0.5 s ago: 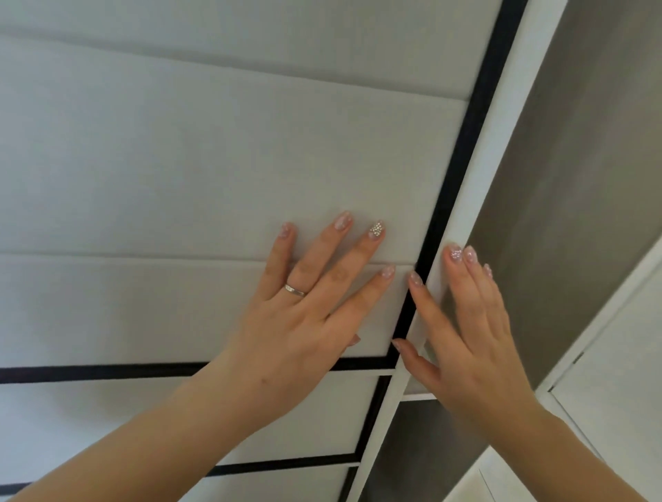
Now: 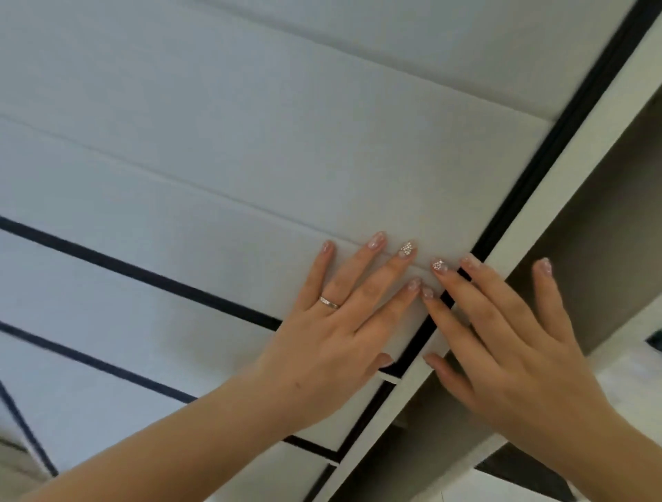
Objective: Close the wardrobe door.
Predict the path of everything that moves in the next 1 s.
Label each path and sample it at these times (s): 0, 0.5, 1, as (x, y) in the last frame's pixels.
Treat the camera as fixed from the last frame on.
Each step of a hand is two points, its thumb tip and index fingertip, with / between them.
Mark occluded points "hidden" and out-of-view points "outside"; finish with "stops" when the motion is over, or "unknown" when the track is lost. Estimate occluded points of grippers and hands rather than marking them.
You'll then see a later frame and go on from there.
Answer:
white wardrobe door with black trim: (300, 114) (321, 163) (490, 197)
left hand: (383, 342)/(405, 268) (465, 372)/(452, 297) (553, 388)/(491, 327)
right hand: (432, 336)/(433, 278) (487, 323)/(492, 315) (558, 361)/(557, 334)

